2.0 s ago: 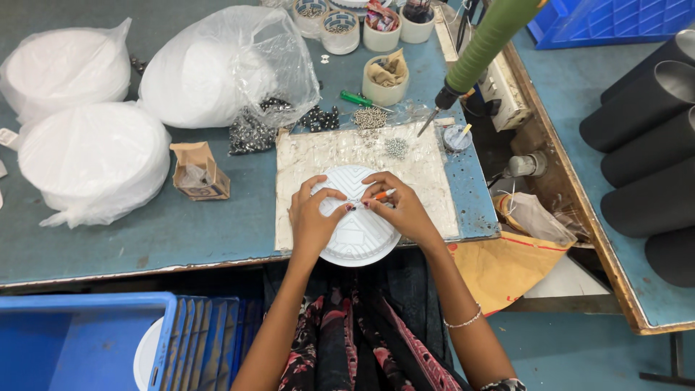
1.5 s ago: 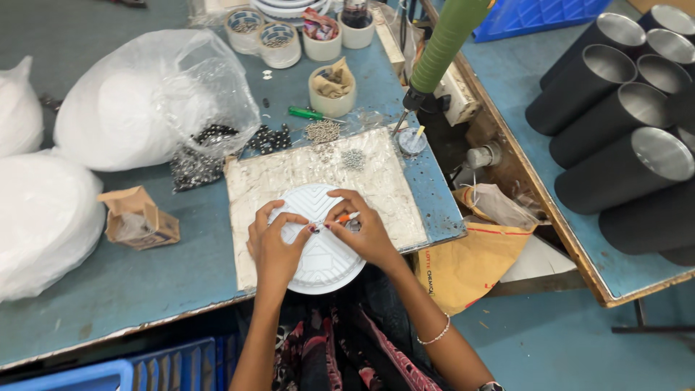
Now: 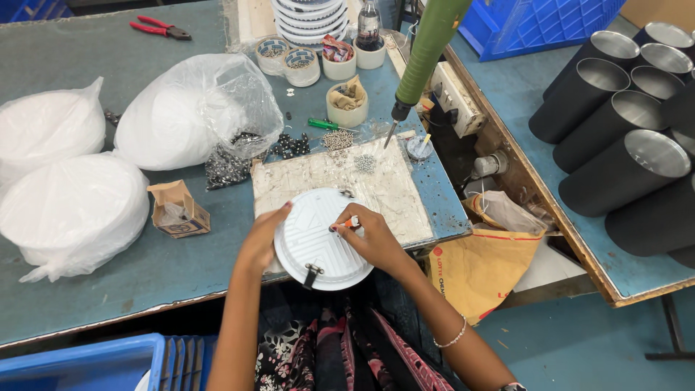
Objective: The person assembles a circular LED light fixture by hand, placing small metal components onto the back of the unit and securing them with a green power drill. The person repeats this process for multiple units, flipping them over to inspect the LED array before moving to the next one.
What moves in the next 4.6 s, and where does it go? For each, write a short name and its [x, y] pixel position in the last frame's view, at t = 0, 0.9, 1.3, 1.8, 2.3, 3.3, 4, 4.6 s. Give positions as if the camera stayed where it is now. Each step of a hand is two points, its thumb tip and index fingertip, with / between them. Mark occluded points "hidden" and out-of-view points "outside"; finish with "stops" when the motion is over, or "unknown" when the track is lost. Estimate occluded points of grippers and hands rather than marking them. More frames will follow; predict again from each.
round white LED light housing: [325, 239] [332, 227] [329, 225] [329, 220] [324, 216] [322, 212] [318, 210] [315, 213]
left hand: [288, 206]/[300, 212] [356, 260]/[321, 215] [346, 260]/[324, 211] [334, 258]/[323, 214] [342, 255]/[322, 211] [336, 251]/[325, 209] [340, 247]/[321, 210] [332, 247]/[324, 221]
right hand: [334, 229]/[341, 227] [331, 216]/[337, 214] [331, 217]/[330, 208] [328, 211]/[334, 208] [328, 202]/[328, 199] [338, 240]/[333, 223] [352, 211]/[350, 190] [318, 167]/[316, 160]

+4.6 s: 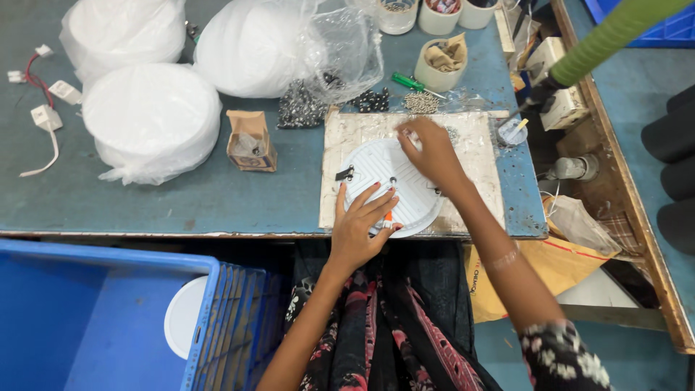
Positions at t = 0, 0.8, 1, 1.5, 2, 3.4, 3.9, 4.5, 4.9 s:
small black cable clamp: hidden hidden hidden [375, 110] [401, 166] [389, 181] stops
left hand: [399, 227]/[397, 198] [398, 222]/[395, 200] [396, 220]/[394, 202] [396, 219]/[393, 204] [396, 217]/[391, 201] [395, 217]/[392, 201] [381, 185]/[381, 179] stops
right hand: [401, 138]/[401, 130] [365, 107]/[366, 97] [367, 104]/[372, 98] [379, 109]/[374, 106] [408, 168]/[399, 161] [397, 187]/[394, 180] [403, 181]/[393, 176] [399, 186]/[393, 181] [397, 186]/[392, 183]

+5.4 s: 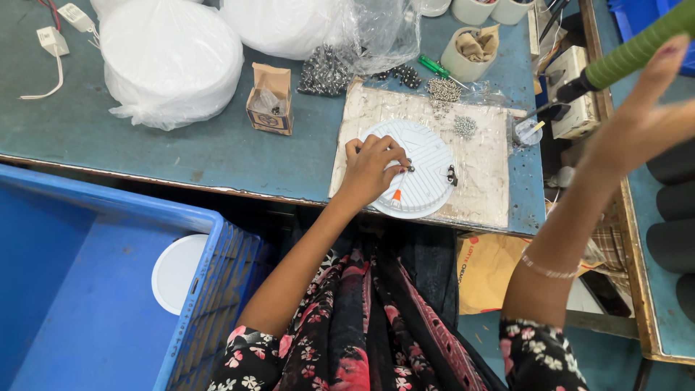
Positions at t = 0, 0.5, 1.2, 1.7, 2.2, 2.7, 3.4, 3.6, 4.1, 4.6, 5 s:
green electric screwdriver: [635, 52] [590, 7] [562, 42] [540, 44] [532, 46] [540, 41] [533, 43] [527, 42] [521, 49] [510, 51] [556, 58]
left hand: [401, 172]/[404, 168] [401, 170]/[405, 167] [399, 169]/[405, 165] [399, 168]/[405, 165] [402, 169]/[406, 164] [404, 171]/[405, 162] [404, 171]/[406, 164] [404, 171]/[406, 164] [400, 169]/[405, 164] [379, 149]/[392, 125] [379, 150]/[392, 127]
right hand: [667, 63]/outside outside [590, 78]/[510, 72] [568, 84]/[493, 79] [556, 82]/[488, 75] [568, 78]/[490, 69] [566, 89]/[488, 74] [557, 82]/[477, 74] [550, 82]/[477, 70] [543, 76]/[469, 71] [589, 98]/[506, 75]

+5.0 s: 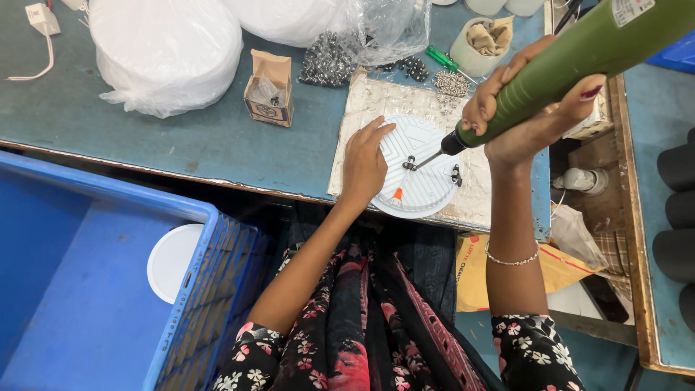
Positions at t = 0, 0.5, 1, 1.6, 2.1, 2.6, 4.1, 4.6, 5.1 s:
round white LED light housing: [409, 166] [409, 166] [407, 165] [411, 170] [434, 180] [429, 183] [419, 169] stops
green electric screwdriver: [565, 65] [545, 70] [530, 67] [525, 56] [673, 48] outside stops
left hand: [377, 149]/[392, 127] [376, 150]/[390, 127] [375, 149]/[389, 126] [373, 151]/[390, 133] [418, 233]/[432, 199] [412, 186]/[423, 181] [362, 142]/[367, 159] [365, 145]/[365, 162] [363, 146]/[366, 148]
right hand: [597, 110]/[511, 80] [567, 108]/[489, 88] [561, 98]/[483, 86] [551, 94]/[479, 77] outside/[624, 70] [613, 183]/[595, 184] [478, 178]/[470, 181] [478, 178]/[470, 182] [468, 177]/[464, 178]

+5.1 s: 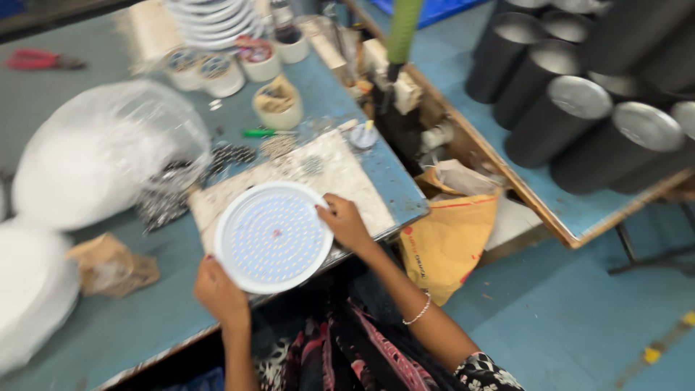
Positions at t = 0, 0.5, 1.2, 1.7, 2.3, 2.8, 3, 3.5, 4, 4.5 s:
round white LED light housing: [274, 237] [268, 246] [259, 252] [258, 248] [248, 243] [248, 236] [248, 236] [242, 253] stops
white round diffuser cover: hidden hidden hidden hidden hidden hidden hidden [249, 157] [302, 255] [322, 264]
clear plastic bag of white covers: [111, 150] [111, 150] [88, 165] [86, 164] [84, 163] [89, 164] [86, 167] [46, 212] stops
left hand: [210, 259]/[220, 254] [191, 272]/[198, 278] [157, 155]/[155, 150] unknown
right hand: [316, 209]/[317, 210] [316, 215]/[319, 218] [306, 215]/[308, 221] [303, 213]/[306, 221] [295, 210]/[298, 218] [293, 205]/[296, 212] [293, 205]/[297, 213] [307, 218]/[322, 175] [340, 251]/[339, 237] [359, 258]/[358, 244]

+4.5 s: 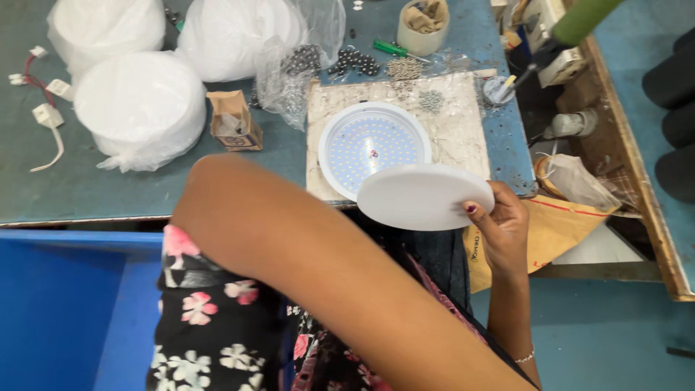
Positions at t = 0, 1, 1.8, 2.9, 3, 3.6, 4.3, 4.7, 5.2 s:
round white LED light housing: [374, 152] [374, 152] [366, 154] [394, 168] [394, 163] [396, 151] [377, 163] [387, 182] [378, 197]
white round diffuser cover: [425, 197] [413, 203] [502, 192] [397, 206] [393, 199] [401, 163] [376, 164] [387, 198] [381, 214]
left hand: [485, 327]/[513, 278] [376, 211]/[374, 202] [349, 118]/[349, 114] [389, 185]/[392, 149] [396, 188]/[399, 142] [398, 183]/[399, 134] [334, 151]/[327, 124] [388, 200]/[382, 142] [390, 215]/[385, 156]
right hand: [466, 205]/[469, 192] [465, 207]/[464, 193] [546, 200]/[553, 191] [440, 213]/[424, 206] [439, 204]/[423, 196] [411, 164]/[421, 149] [423, 183]/[424, 160] [409, 202]/[408, 167] [397, 170]/[398, 176]

